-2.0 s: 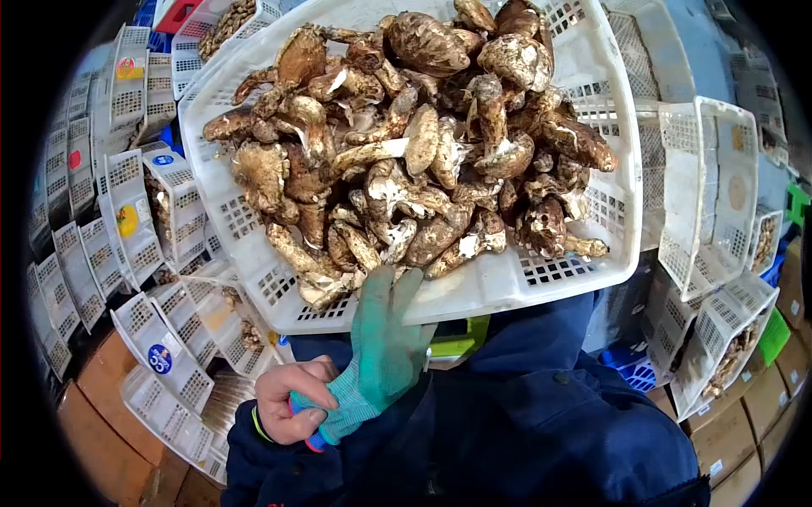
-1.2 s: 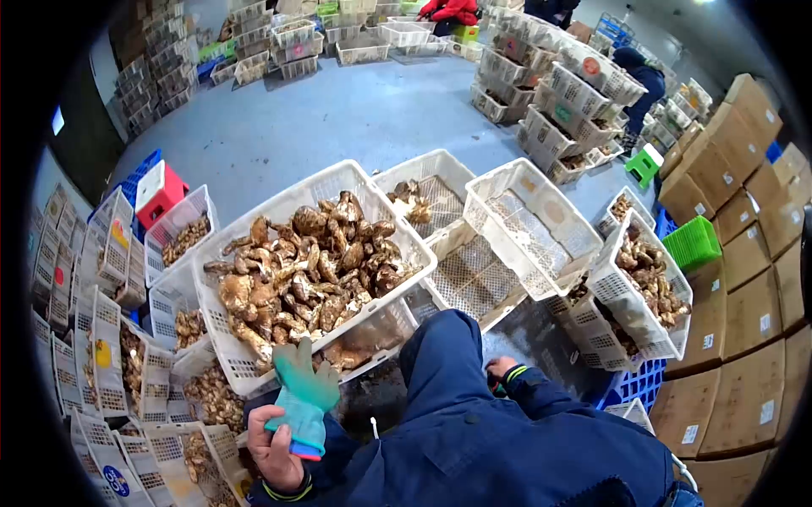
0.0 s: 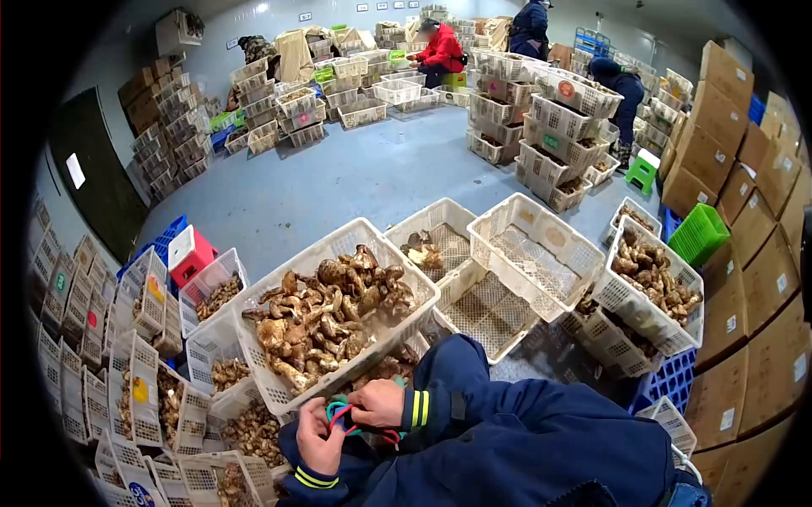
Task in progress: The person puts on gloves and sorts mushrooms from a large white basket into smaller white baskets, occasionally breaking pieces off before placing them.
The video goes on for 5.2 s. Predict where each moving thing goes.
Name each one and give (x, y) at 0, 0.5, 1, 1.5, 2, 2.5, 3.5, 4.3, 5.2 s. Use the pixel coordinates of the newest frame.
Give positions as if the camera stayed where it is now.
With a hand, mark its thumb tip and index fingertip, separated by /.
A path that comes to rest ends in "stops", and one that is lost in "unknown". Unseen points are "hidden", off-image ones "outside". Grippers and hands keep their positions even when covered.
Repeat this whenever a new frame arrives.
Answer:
left hand: (340, 426)/(327, 404) (358, 425)/(349, 409) (311, 408)/(315, 389) (308, 385)/(312, 358) (294, 385)/(306, 360) (261, 500)/(269, 495) (290, 362)/(286, 346) (266, 311)/(301, 295) (255, 330)/(274, 311)
right hand: (352, 414)/(361, 410) (346, 402)/(355, 401) (336, 445)/(335, 436) (331, 462)/(328, 452) (322, 448)/(320, 437) (349, 441)/(354, 429) (296, 392)/(301, 376) (311, 416)/(310, 403) (317, 438)/(315, 425)

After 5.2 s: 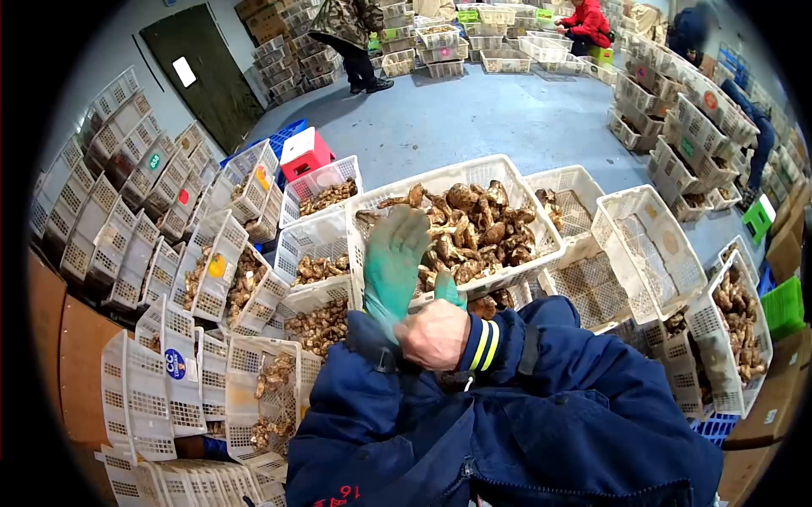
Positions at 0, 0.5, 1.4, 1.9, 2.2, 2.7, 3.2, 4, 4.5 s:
left hand: (385, 222)/(408, 211) (380, 233)/(407, 216) (415, 296)/(428, 286) (427, 293)/(436, 291) (433, 293)/(438, 289) (426, 287)/(436, 286) (433, 291)/(444, 282) (487, 334)/(458, 345) (508, 349)/(476, 358)
right hand: (408, 350)/(413, 336) (411, 355)/(420, 344) (450, 288)/(465, 279) (458, 294)/(466, 289) (451, 293)/(455, 297) (449, 299)/(459, 294) (451, 315)/(445, 296) (469, 294)/(442, 264) (420, 275)/(394, 243)

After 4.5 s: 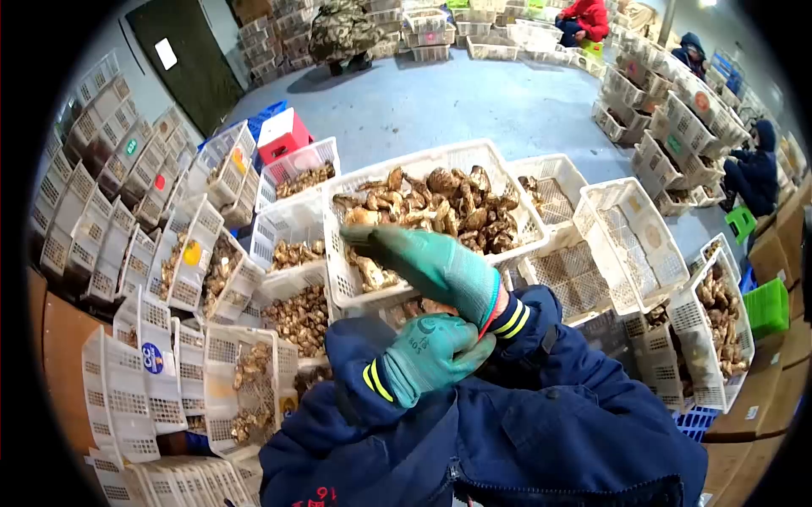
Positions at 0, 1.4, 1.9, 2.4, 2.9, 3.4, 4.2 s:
left hand: (494, 343)/(460, 352) (496, 344)/(470, 355) (489, 338)/(467, 352) (493, 337)/(467, 351) (372, 280)/(379, 253) (444, 299)/(452, 289) (488, 342)/(469, 354)
right hand: (401, 265)/(373, 230) (389, 271)/(369, 244) (409, 275)/(387, 250) (395, 264)/(379, 240) (420, 207)/(358, 192) (456, 169)/(394, 158) (466, 197)/(402, 202)

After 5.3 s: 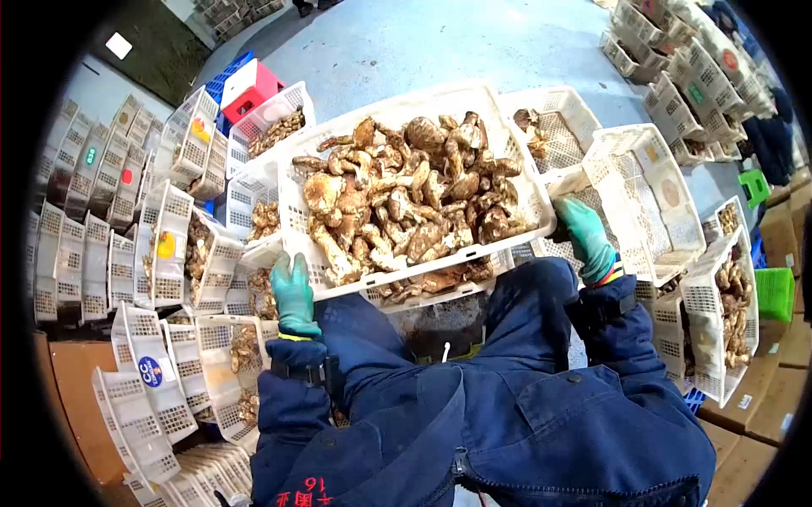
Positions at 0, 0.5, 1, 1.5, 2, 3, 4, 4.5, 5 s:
flat-capped mushroom with long pale stem: (410, 179) (410, 179) (410, 179) (401, 185) (408, 185) (367, 193) (323, 262) (336, 254) (344, 256)
left hand: (299, 257)/(290, 252) (295, 256)/(291, 248) (284, 263)/(276, 250) (354, 295)/(365, 276) (380, 295)/(390, 274) (323, 260)/(338, 242) (312, 280)/(333, 258) (346, 279)/(336, 265) (350, 292)/(355, 269)
right hand: (555, 222)/(550, 210) (532, 201)/(534, 191) (431, 170)/(423, 143) (428, 208)/(424, 179) (419, 198)/(421, 178) (382, 194)/(373, 179) (377, 291)/(359, 274) (353, 304)/(349, 294) (364, 310)/(361, 315)

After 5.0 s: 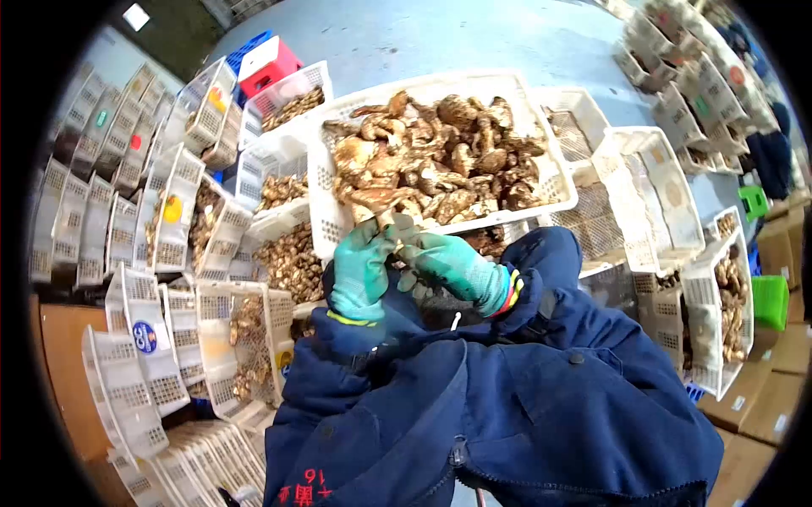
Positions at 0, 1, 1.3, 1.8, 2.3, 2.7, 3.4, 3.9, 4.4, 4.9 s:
flat-capped mushroom with long pale stem: (382, 207) (520, 202) (641, 201) (596, 202) hidden hidden hidden hidden hidden hidden
mushroom with round brown cap: (455, 112) (455, 112) (455, 112) (455, 112) (455, 112) (455, 112) (431, 200) (451, 180) (482, 186) (445, 225)
left hand: (389, 238)/(395, 218) (433, 219)/(435, 199) (423, 200)/(427, 199) (425, 199)/(428, 201) (423, 201)/(429, 201) (416, 204)/(427, 200) (424, 210)/(441, 213) (455, 229)/(440, 196) (427, 219)/(460, 235) (463, 236)/(455, 235)
right hand: (406, 253)/(399, 262) (529, 219)/(514, 225) (622, 232)/(614, 223) (588, 213)/(584, 217) (534, 133)/(523, 106) (481, 139)/(477, 130) (462, 244)/(456, 224) (452, 205)/(439, 198) (477, 220)/(465, 195) (467, 217)/(436, 205)

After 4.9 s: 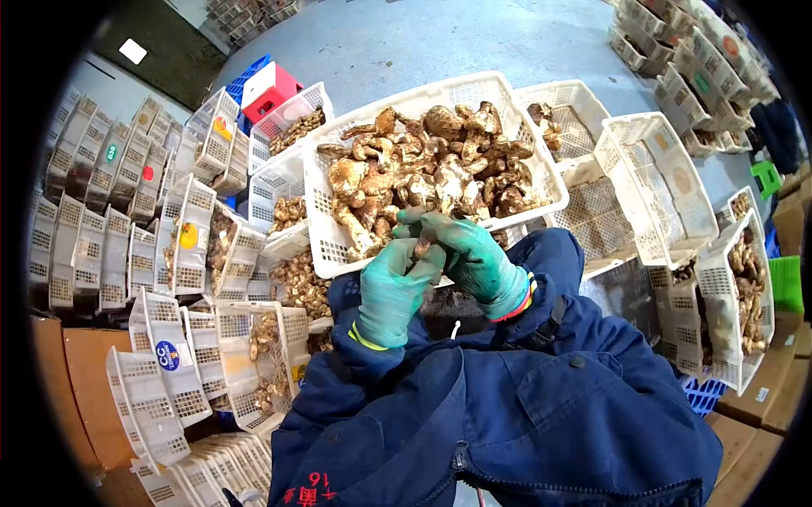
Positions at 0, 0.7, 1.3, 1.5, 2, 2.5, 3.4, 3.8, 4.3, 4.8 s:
large white basket of mushrooms: (431, 171) (431, 171) (427, 176) (432, 176) (432, 178) (434, 178) (435, 180) (441, 177) (446, 181) (449, 181)
mushroom with round brown cap: (422, 241) (599, 139) (606, 213) (604, 215) (602, 230) (601, 224) hidden hidden hidden hidden
left hand: (434, 252)/(429, 251) (416, 244)/(414, 229) (359, 235)/(342, 214) (367, 234)/(349, 213) (371, 234)/(349, 214) (363, 228)/(344, 217) (359, 230)/(343, 219) (363, 225)/(351, 210) (355, 234)/(345, 221) (355, 235)/(347, 221)
right hand: (435, 233)/(407, 224) (575, 173)/(561, 157) (600, 223)/(592, 227) (599, 222)/(591, 229) (600, 225)/(601, 233) (601, 218)/(601, 222) (586, 175)/(583, 177) (553, 158)/(552, 156) (561, 180)/(563, 181) (546, 153)/(548, 158)

